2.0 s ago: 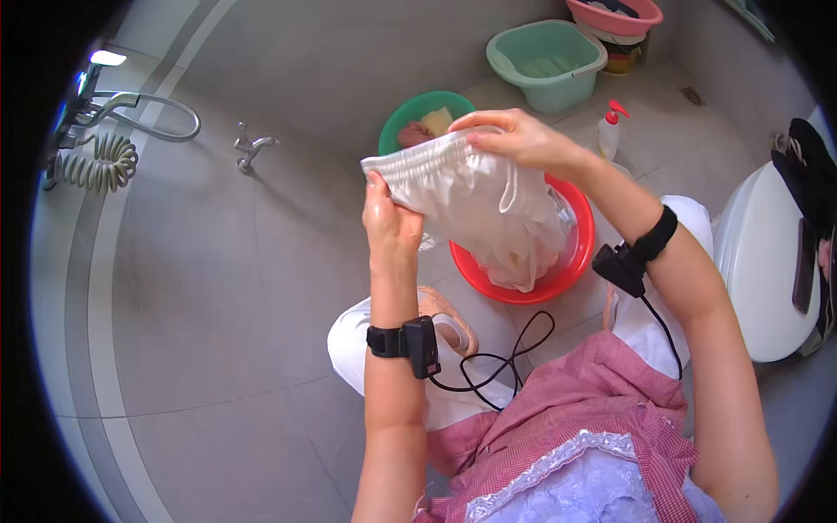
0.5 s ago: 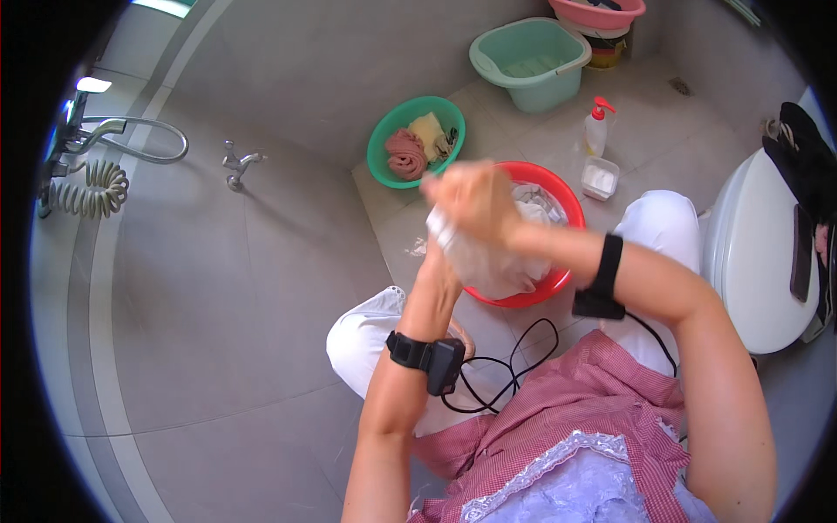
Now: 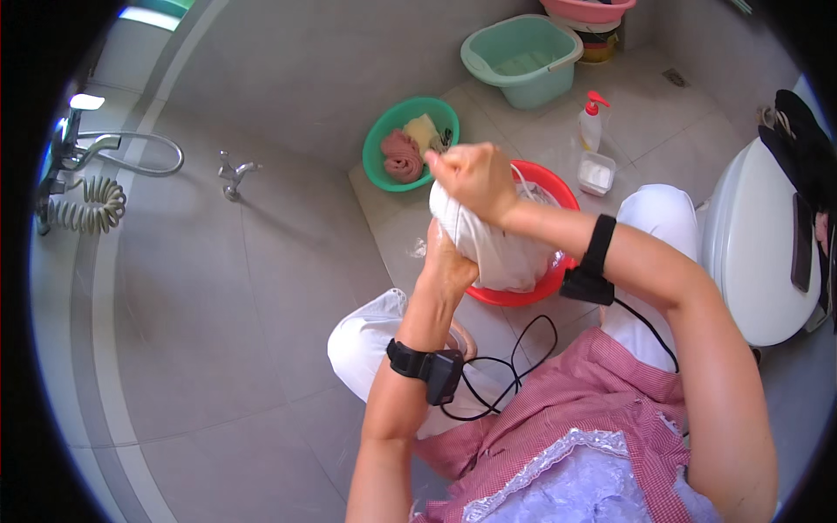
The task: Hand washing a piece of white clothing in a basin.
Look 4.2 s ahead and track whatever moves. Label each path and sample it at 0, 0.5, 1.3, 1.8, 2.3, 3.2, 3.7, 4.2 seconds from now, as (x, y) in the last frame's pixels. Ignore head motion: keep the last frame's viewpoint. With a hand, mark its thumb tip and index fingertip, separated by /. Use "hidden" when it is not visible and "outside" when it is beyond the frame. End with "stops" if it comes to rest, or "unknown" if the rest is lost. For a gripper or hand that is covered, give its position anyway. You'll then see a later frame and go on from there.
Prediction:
white drawstring pants: (497, 246) (492, 242) (493, 254) (498, 237) (510, 233) (489, 252) (500, 239) (503, 238)
left hand: (456, 189)/(473, 182) (445, 214)/(456, 198) (433, 191)/(458, 190) (407, 198)/(426, 211) (425, 192)/(445, 190) (430, 192)/(456, 188) (418, 185)/(440, 199) (410, 204)/(433, 193)
right hand: (429, 160)/(454, 182) (395, 222)/(426, 231) (444, 173)/(455, 200) (415, 215)/(433, 236) (417, 228)/(445, 233) (426, 174)/(450, 200) (423, 238)/(447, 249) (408, 264)/(433, 268)

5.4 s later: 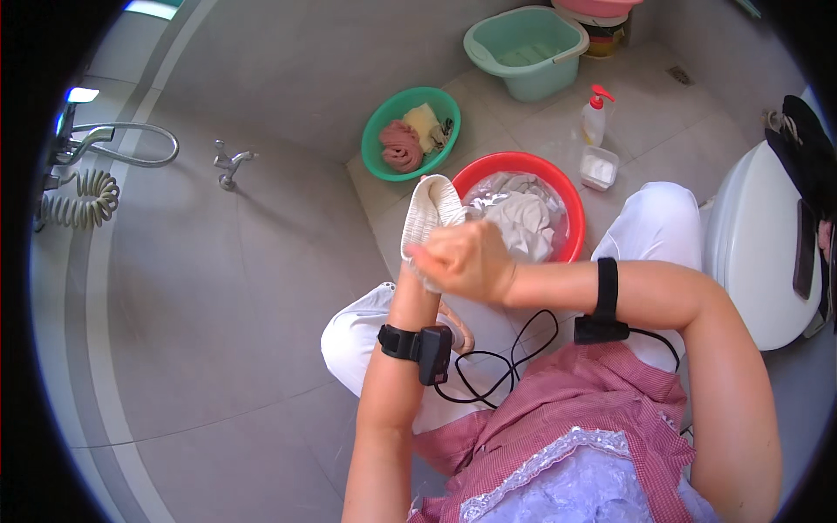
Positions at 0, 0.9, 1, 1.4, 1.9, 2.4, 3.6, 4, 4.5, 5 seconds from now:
white drawstring pants: (510, 229) (502, 238) (506, 233) (498, 243) (498, 256) (509, 226) (509, 224) (493, 198) (494, 217) (492, 217)
left hand: (418, 189)/(428, 184) (439, 179)/(462, 175) (443, 172)/(469, 167) (476, 186)/(483, 186) (428, 170)/(450, 177) (418, 186)/(438, 192) (433, 189)/(447, 190) (382, 162)/(411, 151) (481, 187)/(442, 158) (482, 189)/(483, 176)
right hand: (410, 253)/(443, 260) (434, 181)/(458, 201) (443, 160)/(462, 182) (444, 164)/(468, 182) (429, 192)/(457, 206) (415, 239)/(440, 247) (419, 209)/(445, 222) (462, 97)/(475, 120) (456, 125)/(481, 135) (447, 136)/(472, 144)

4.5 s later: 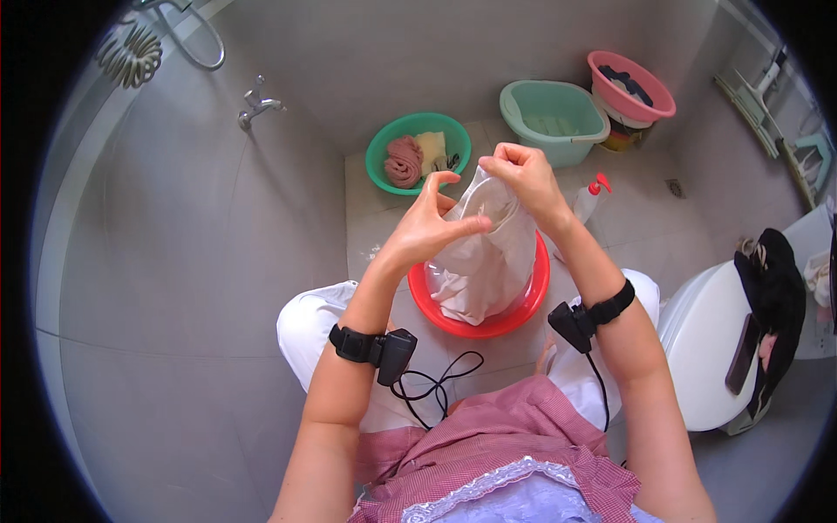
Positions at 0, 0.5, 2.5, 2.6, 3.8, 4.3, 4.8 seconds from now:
white drawstring pants: (487, 251) (484, 251) (482, 260) (474, 285) (491, 269) (492, 265) (497, 263)
left hand: (486, 221)/(456, 184) (484, 224)/(486, 213) (435, 195)/(445, 214) (446, 199)/(456, 220) (466, 211)/(483, 217) (439, 202)/(459, 208) (443, 213)/(462, 226)
right hand: (486, 161)/(503, 178) (476, 167)/(494, 182) (424, 216)/(439, 239) (444, 197)/(454, 224) (467, 188)/(478, 219) (451, 190)/(461, 210) (414, 245)/(435, 257)

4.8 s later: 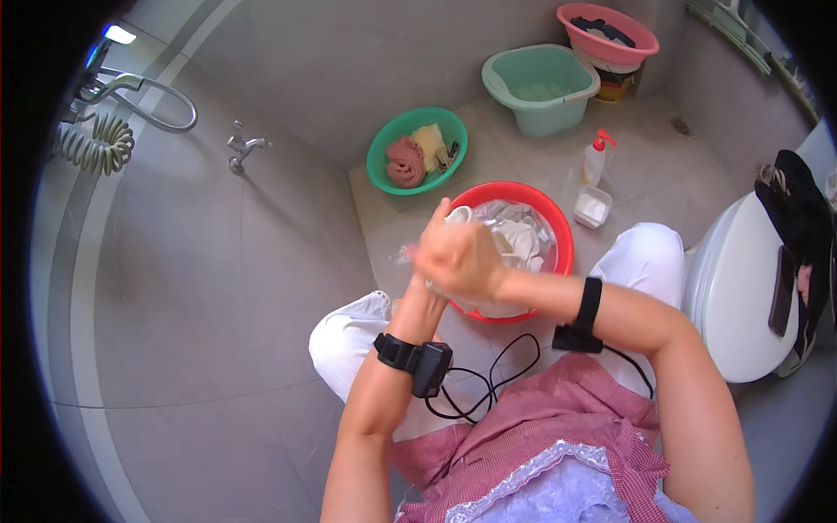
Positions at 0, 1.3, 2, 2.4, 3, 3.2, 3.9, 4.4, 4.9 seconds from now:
white drawstring pants: (506, 248) (482, 277) (494, 266) (491, 271) (500, 253) (484, 276) (491, 278) (490, 271) (500, 252)
left hand: (440, 212)/(464, 219) (435, 204)/(457, 204) (451, 205)/(472, 200) (449, 212)/(466, 205) (450, 220)/(466, 218) (442, 226)/(457, 218) (430, 204)/(454, 202) (442, 209)/(462, 203) (411, 239)/(436, 226)
right hand: (417, 251)/(442, 257) (426, 203)/(440, 220) (442, 191)/(457, 206) (434, 199)/(452, 216) (416, 251)/(436, 257) (424, 210)/(445, 227) (428, 211)/(448, 223) (431, 189)/(454, 206) (400, 256)/(426, 270)

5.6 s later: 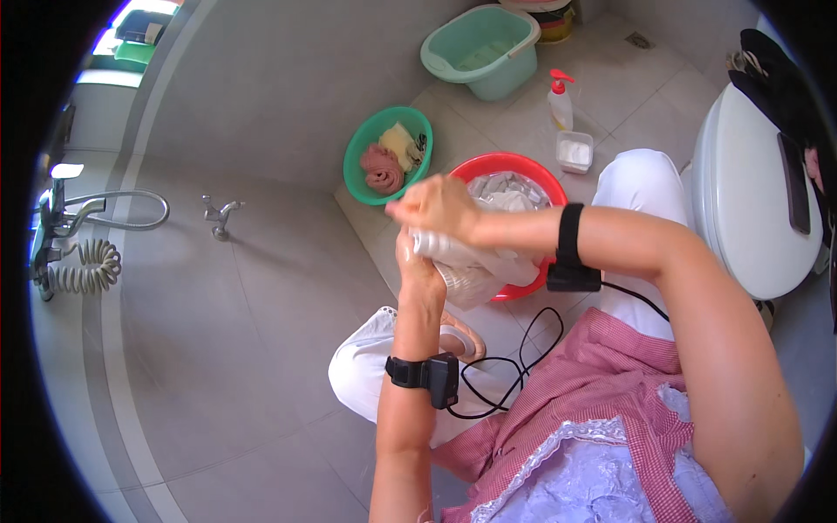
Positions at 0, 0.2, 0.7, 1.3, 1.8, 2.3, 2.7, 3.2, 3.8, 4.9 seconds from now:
white drawstring pants: (480, 261) (483, 231) (477, 255) (487, 236) (491, 229) (470, 231) (459, 247) (459, 202) (445, 233) (498, 252)
left hand: (406, 213)/(425, 205) (401, 239)/(417, 221) (418, 217)/(432, 205) (412, 223)/(428, 214) (395, 210)/(430, 198) (440, 215)/(447, 198) (418, 216)/(410, 198) (395, 218)/(394, 203) (338, 217)/(378, 187) (441, 197)/(457, 198)
right hand: (393, 207)/(417, 220) (385, 286)/(412, 276) (399, 191)/(424, 202) (390, 262)/(415, 265) (393, 268)/(424, 262) (386, 146)/(422, 160) (408, 213)/(418, 215) (456, 98)/(443, 106) (392, 181)/(390, 171) (419, 189)/(432, 200)

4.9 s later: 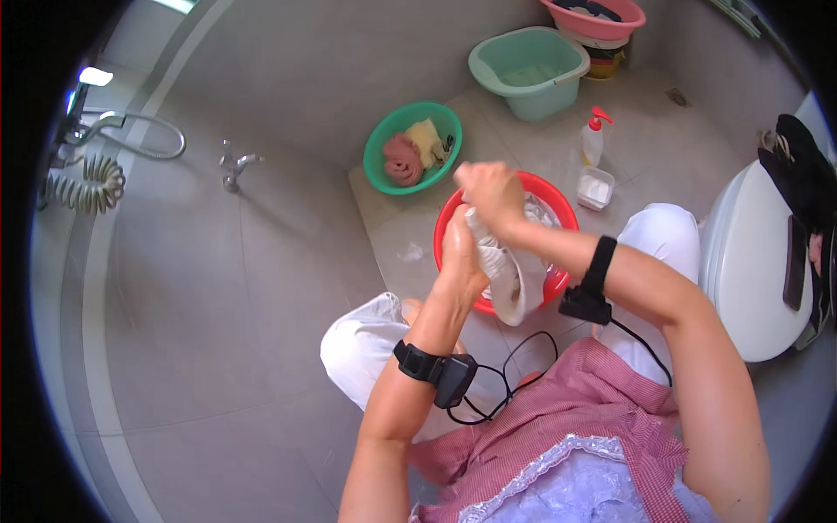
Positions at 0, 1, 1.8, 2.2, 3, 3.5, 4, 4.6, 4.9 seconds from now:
left hand: (469, 200)/(484, 206) (440, 207)/(454, 218) (473, 202)/(485, 208) (445, 193)/(464, 196) (451, 207)/(468, 206) (429, 198)/(451, 201) (440, 205)/(458, 208) (458, 205)/(474, 205) (453, 212)/(471, 206)
right hand: (452, 188)/(461, 201) (434, 223)/(444, 231) (460, 195)/(465, 203) (448, 183)/(458, 199) (456, 183)/(456, 200) (429, 211)/(439, 224) (427, 223)/(437, 233) (451, 178)/(459, 194) (443, 194)/(456, 211)

